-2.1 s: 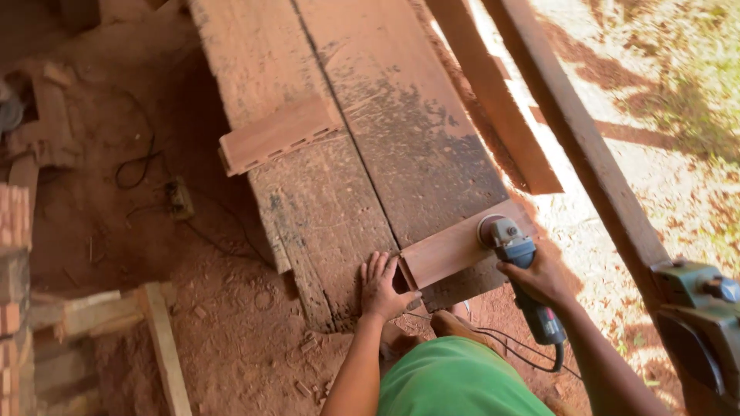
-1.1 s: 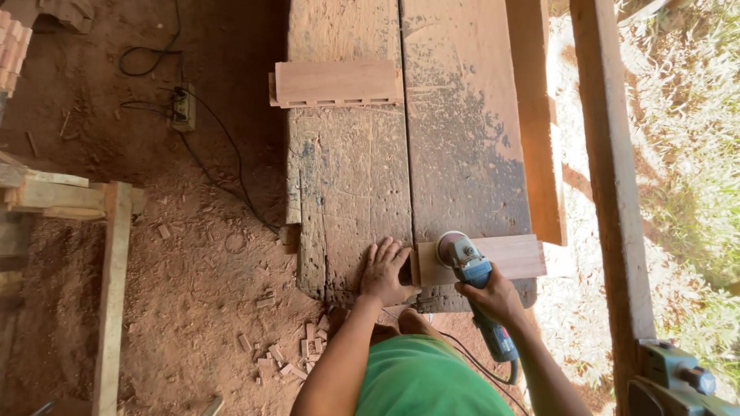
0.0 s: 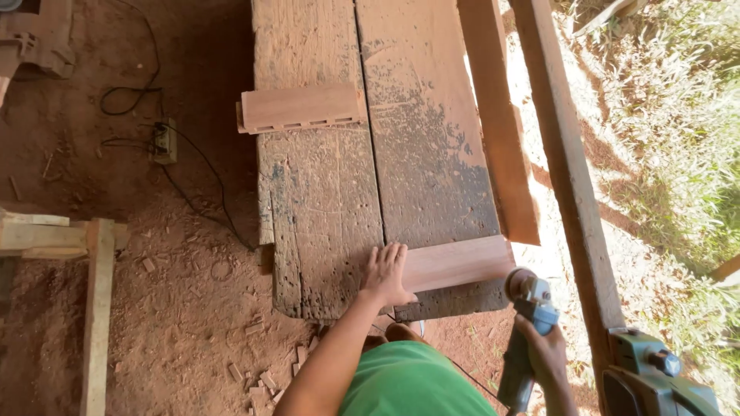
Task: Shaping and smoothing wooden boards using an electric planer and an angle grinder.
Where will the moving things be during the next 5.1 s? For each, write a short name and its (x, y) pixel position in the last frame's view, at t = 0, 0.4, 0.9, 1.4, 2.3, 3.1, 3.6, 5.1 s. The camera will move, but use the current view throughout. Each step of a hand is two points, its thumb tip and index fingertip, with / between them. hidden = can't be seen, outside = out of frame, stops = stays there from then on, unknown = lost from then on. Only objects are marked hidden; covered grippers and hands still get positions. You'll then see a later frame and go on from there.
blue angle grinder: (530, 329) (542, 350) (541, 336) (541, 329) (501, 326) (443, 327) (444, 328) (534, 323)
plain wooden board with tenons: (453, 262) (450, 259) (446, 270) (444, 273) (444, 279) (454, 276) stops
left hand: (411, 300)/(400, 242) (402, 276)/(407, 254) (401, 296)/(404, 283) (392, 284)/(384, 263) (393, 287)/(388, 277) (396, 289)/(394, 277) stops
right hand: (514, 320)/(525, 316) (528, 342)/(537, 340) (520, 332)/(538, 319) (520, 325)/(538, 313) (467, 319)/(499, 312) (409, 333)/(440, 304) (412, 330)/(443, 300) (509, 305)/(533, 305)

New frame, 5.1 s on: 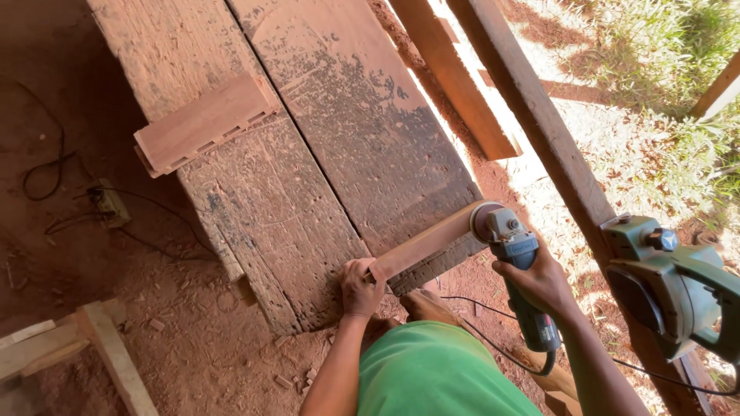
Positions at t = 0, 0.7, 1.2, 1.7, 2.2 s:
blue angle grinder: (520, 269) (463, 293) (434, 311) (416, 317) (476, 289)
right hand: (489, 262)/(515, 249) (430, 303)/(456, 269) (409, 325)/(426, 278) (394, 335)/(407, 285) (439, 297)/(462, 269)

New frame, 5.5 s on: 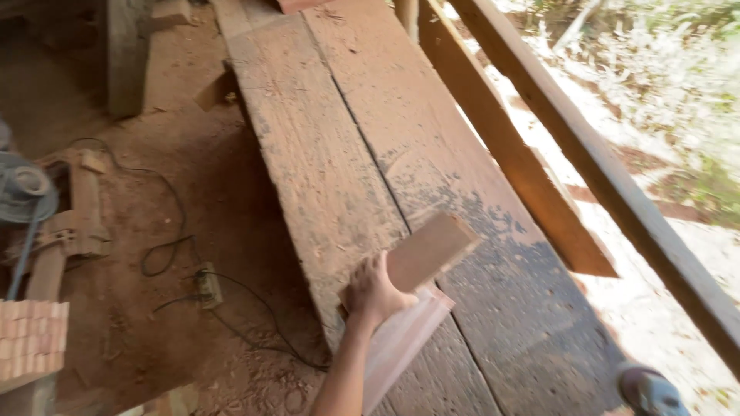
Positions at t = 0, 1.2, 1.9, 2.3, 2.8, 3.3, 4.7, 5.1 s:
wooden board with four mortise slots: (419, 259) (571, 395) (545, 377) (540, 383) (540, 381) (539, 392) (541, 387) (539, 393)
left hand: (411, 296)/(384, 253) outside/(506, 398) outside/(491, 407) outside/(479, 401) (484, 415)/(477, 395) outside/(480, 398) (485, 410)/(483, 396) (468, 410)/(474, 405)

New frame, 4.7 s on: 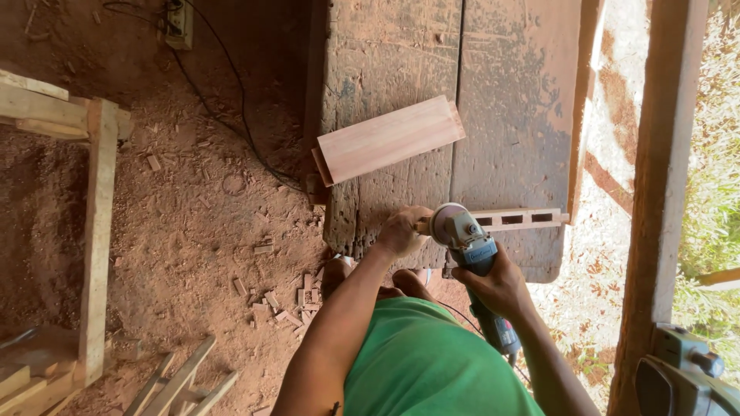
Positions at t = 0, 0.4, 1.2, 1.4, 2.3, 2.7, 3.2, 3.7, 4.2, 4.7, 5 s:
blue angle grinder: (479, 272) (464, 272) (559, 277) (577, 275) (597, 271) (563, 269) (520, 266) (562, 263) (576, 263) (637, 289) (610, 321)
wooden board with four mortise slots: (494, 221) (493, 219) (485, 222) (486, 222) (491, 219) (488, 219) (483, 217) (484, 217) (480, 220) (484, 213) (560, 213)
left hand: (427, 233)/(433, 221) (417, 224)/(424, 222) (424, 235)/(433, 222) (428, 236)/(436, 221) (437, 234)/(440, 216) (437, 231)/(440, 214) (431, 228)/(436, 214) (435, 230)/(438, 214) (433, 231)/(437, 218) (436, 230)/(439, 210) (524, 230)/(531, 205)
right hand: (445, 275)/(472, 252) (433, 278)/(457, 247) (527, 266)/(547, 259) (544, 263)/(564, 260) (569, 255)/(586, 245) (537, 264)/(557, 242) (503, 272)/(519, 242) (541, 258)/(557, 238) (559, 260)/(575, 240) (627, 272)/(633, 270) (598, 305)/(605, 306)

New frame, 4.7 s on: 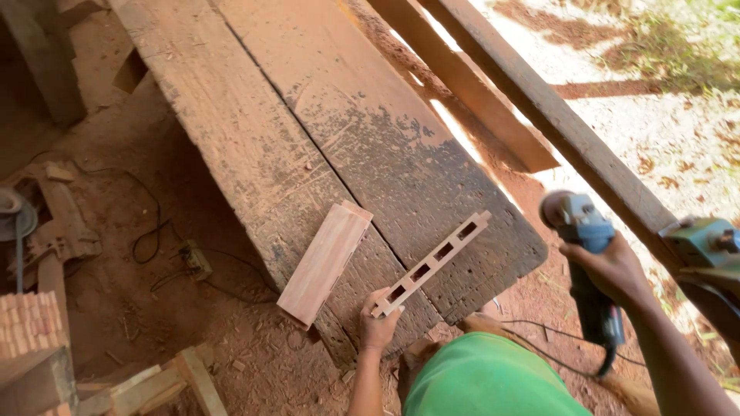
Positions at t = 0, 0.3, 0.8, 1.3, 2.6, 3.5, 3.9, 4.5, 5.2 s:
blue angle grinder: (590, 257) (604, 294) (595, 302) (592, 297) (564, 276) (550, 273) (547, 278) (558, 269) (505, 289)
wooden board with four mortise slots: (431, 263) (437, 263) (468, 267) (469, 265) (445, 254) stops
left hand: (401, 306)/(392, 289) (418, 296)/(405, 276) (470, 300)/(470, 273) (471, 299)/(473, 275) (406, 298)/(385, 272) (402, 289)/(391, 283) stops
right hand: (562, 251)/(578, 236) (577, 288)/(594, 279) (569, 291)/(587, 282) (569, 291)/(585, 283) (537, 282)/(554, 254) (523, 278)/(539, 256) (522, 284)/(535, 257) (533, 274)/(550, 253) (481, 297)/(494, 270)

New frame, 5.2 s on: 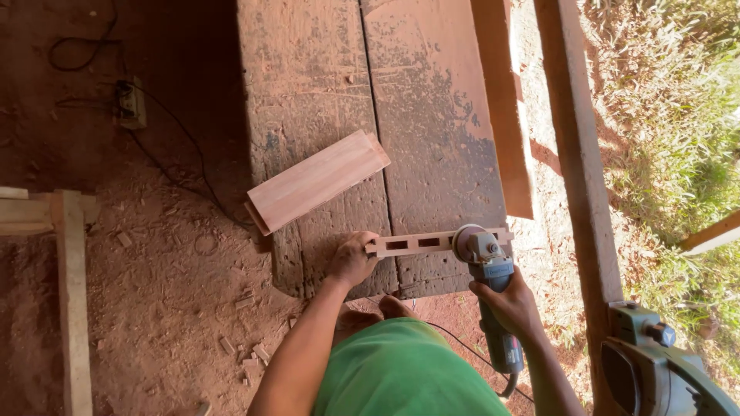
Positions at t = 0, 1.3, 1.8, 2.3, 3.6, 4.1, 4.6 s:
blue angle grinder: (494, 290) (418, 287) (516, 297) (530, 254) (444, 217) (521, 248) (412, 203)
plain wooden board with tenons: (318, 181) (318, 181) (318, 181) (318, 181) (340, 168) (315, 90) (334, 90)
wooden board with four mortise slots: (441, 242) (453, 240) (446, 240) (462, 231) stops
left hand: (379, 253)/(377, 242) (381, 254)/(380, 242) (386, 251)/(380, 236) (467, 323)/(467, 279) (326, 219)/(303, 174) (355, 129)/(333, 103) (403, 271)/(414, 236)
right hand: (472, 287)/(488, 270) (388, 295)/(413, 260) (498, 290)/(511, 278) (558, 244)/(541, 230) (452, 212)/(446, 199) (534, 245)/(530, 233) (427, 236)/(441, 196)

